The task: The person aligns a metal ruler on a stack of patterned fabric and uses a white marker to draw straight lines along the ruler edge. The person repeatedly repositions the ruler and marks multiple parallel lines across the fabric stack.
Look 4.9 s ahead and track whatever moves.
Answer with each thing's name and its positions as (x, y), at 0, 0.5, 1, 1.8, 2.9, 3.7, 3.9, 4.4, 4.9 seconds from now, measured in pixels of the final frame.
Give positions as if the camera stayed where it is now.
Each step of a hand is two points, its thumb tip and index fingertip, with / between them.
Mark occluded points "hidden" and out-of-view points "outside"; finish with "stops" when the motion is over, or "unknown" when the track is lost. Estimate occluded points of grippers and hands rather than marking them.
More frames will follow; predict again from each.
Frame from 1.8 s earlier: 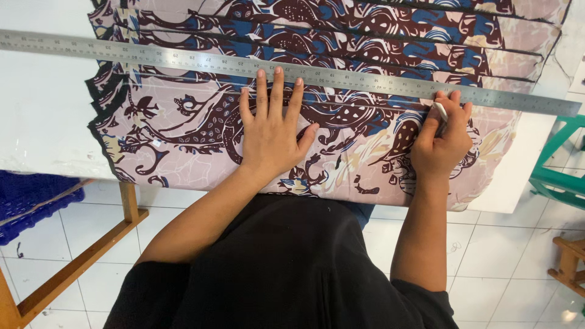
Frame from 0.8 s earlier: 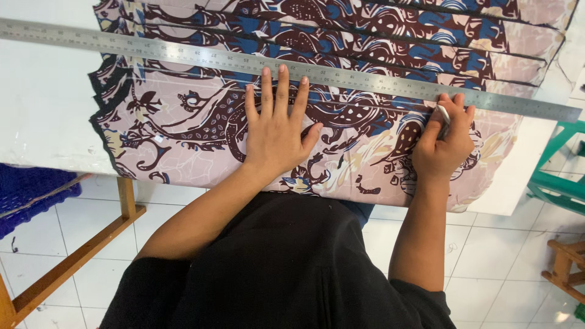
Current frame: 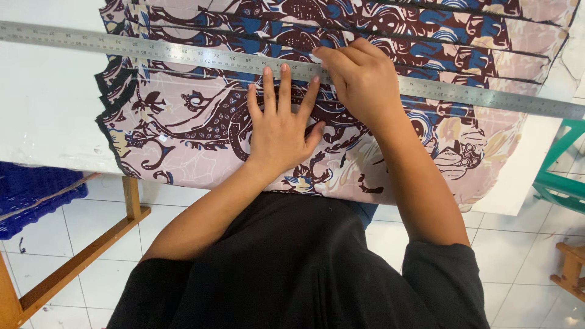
long metal ruler: (282, 68) (287, 69) (302, 72) (309, 75) (295, 73) (224, 71) (225, 67) (227, 67) (223, 84)
white tailor's chalk: (316, 58) (355, 64) (491, 86) (563, 99) (439, 80) (230, 61) (181, 55) (110, 14) (396, 93)
left hand: (322, 124)/(315, 79) (324, 124)/(319, 79) (326, 125)/(321, 80) (329, 126)/(321, 83) (326, 126)/(318, 81) (301, 132)/(274, 86) (300, 134)/(275, 91) (292, 134)/(277, 97) (291, 125)/(278, 92)
right hand: (328, 63)/(319, 48) (372, 75)/(359, 65) (504, 101)/(496, 90) (562, 106)/(570, 100) (449, 85)/(449, 78) (235, 67)/(224, 54) (187, 60)/(174, 46) (120, 20)/outside (395, 95)/(401, 90)

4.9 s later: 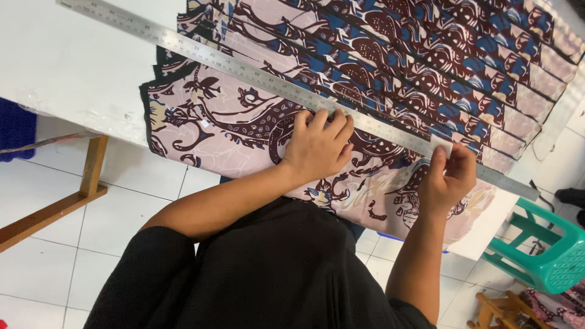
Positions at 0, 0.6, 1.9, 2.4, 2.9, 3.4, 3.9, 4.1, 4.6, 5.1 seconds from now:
long metal ruler: (291, 91) (316, 97) (324, 94) (329, 100) (342, 106) (359, 98) (362, 94) (362, 93) (364, 90) (360, 89)
white tailor's chalk: (441, 146) (466, 179) (461, 166) (460, 171) (458, 177) (467, 162) (464, 160) (464, 160) (470, 158) (472, 157)
left hand: (349, 148)/(348, 116) (302, 116)/(294, 86) (213, 22)/(201, 26) (258, 79)/(256, 59) (261, 110)/(253, 91) (269, 106)/(257, 70) (282, 101)/(264, 61) stops
right hand: (440, 147)/(445, 145) (469, 179)/(472, 176) (463, 167)/(468, 165) (460, 172)/(466, 167) (459, 179)/(464, 174) (468, 163)/(473, 157) (467, 161)/(470, 157) (467, 160)/(470, 156) (473, 159)/(476, 153) (475, 158)/(478, 153)

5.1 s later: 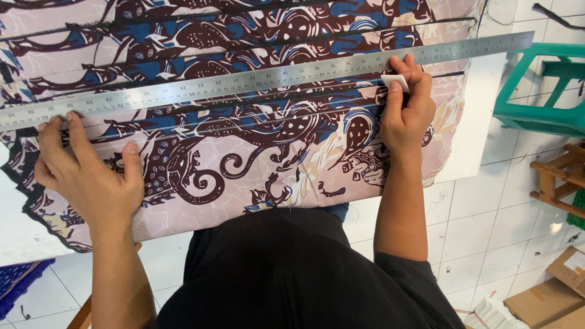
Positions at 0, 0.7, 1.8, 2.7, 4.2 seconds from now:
long metal ruler: (203, 88) (140, 104) (140, 96) (153, 81) (180, 44)
white tailor's chalk: (395, 82) (380, 84) (381, 80) (381, 79) (376, 82)
bunch of pink patterned fabric pieces: (247, 164) (247, 164) (247, 164) (247, 164) (235, 153)
left hand: (130, 150)/(75, 123) (109, 153)/(42, 125) (105, 150)/(42, 125) (85, 136)/(51, 116) (34, 172)/(9, 177)
right hand: (398, 82)/(400, 74) (385, 84)/(388, 77) (387, 81)/(389, 70) (388, 77)/(391, 71) (383, 74)/(384, 69)

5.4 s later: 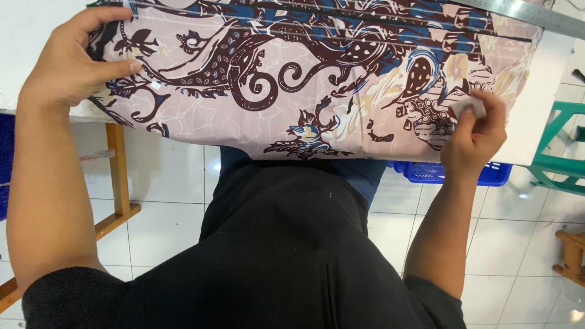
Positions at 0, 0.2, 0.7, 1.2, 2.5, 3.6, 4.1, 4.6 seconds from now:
long metal ruler: (512, 7) (512, 7) outside outside outside stops
white tailor's chalk: (468, 108) (452, 61) outside hidden outside stops
bunch of pink patterned fabric pieces: (297, 84) (297, 88) (295, 106) (293, 121) (300, 122) (302, 124) (297, 121) (294, 119)
left hand: (140, 71)/(131, 19) (133, 66)/(130, 46) (129, 126)/(131, 119) (126, 163)/(127, 154) (129, 72)/(125, 61) (138, 62)/(124, 49) (132, 59)/(113, 42) (133, 54)/(113, 33)
right hand: (467, 107)/(471, 93) (452, 57)/(457, 46) outside outside (510, 113)/(518, 101) (499, 123)/(526, 106) (505, 106)/(530, 90) (500, 85)/(509, 70)

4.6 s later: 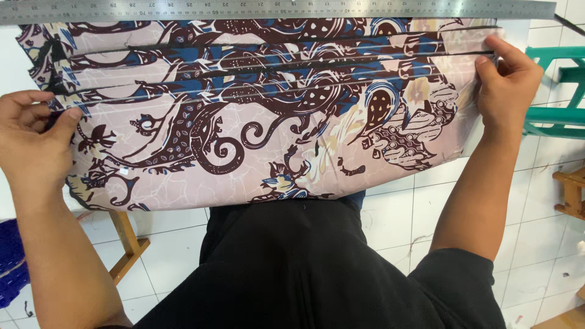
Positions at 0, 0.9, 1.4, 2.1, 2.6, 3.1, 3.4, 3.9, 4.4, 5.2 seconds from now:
long metal ruler: (261, 7) (261, 7) (261, 7) (166, 53) (235, 37) (256, 65) (247, 62) (253, 48) (261, 38) (219, 52)
white tailor's chalk: outside outside outside outside (464, 15) (491, 65) hidden hidden hidden hidden
left hand: (77, 116)/(49, 101) (82, 110)/(58, 102) (84, 103)/(34, 85) (106, 51)/(81, 34) (180, 37)/(168, 23) (179, 70)/(172, 76) (161, 88)/(147, 72) (158, 111)/(124, 82) (159, 100)/(125, 74) (152, 103)/(112, 76)
right hand: (477, 59)/(485, 41) (489, 63)/(486, 44) (465, 56)/(468, 34) (287, 1)/outside (480, 11)/(481, 12) (492, 64)/(495, 61) (404, 59)/(424, 36) (411, 49)/(423, 31) (417, 48)/(428, 28) (418, 55)/(426, 32)

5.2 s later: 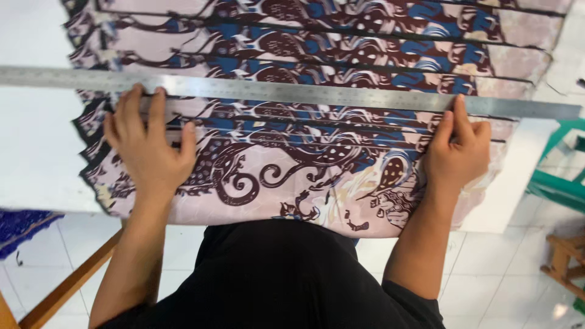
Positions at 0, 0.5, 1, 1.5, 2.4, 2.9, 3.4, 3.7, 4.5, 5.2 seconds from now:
long metal ruler: (265, 91) (259, 74) (261, 73) (257, 75) (277, 82) (269, 76) (274, 70) (278, 78) (257, 72) (259, 71)
white tailor's chalk: hidden hidden hidden hidden hidden hidden hidden hidden (357, 67) (341, 65)
left hand: (190, 123)/(159, 94) (182, 121)/(144, 85) (183, 120)/(146, 85) (184, 122)/(148, 87) (193, 123)/(162, 93) (195, 120)/(161, 84) (199, 115)/(164, 83) (199, 116)/(164, 84) (283, 126)/(260, 81) (281, 124)/(246, 82)
right hand: (448, 118)/(460, 100) (450, 113)/(460, 91) (450, 107)/(460, 88) (448, 106)/(459, 86) (454, 106)/(466, 89) (453, 105)/(464, 88) (461, 101)/(472, 85) (489, 108)/(523, 89) (349, 80)/(350, 64) (338, 74)/(336, 61)

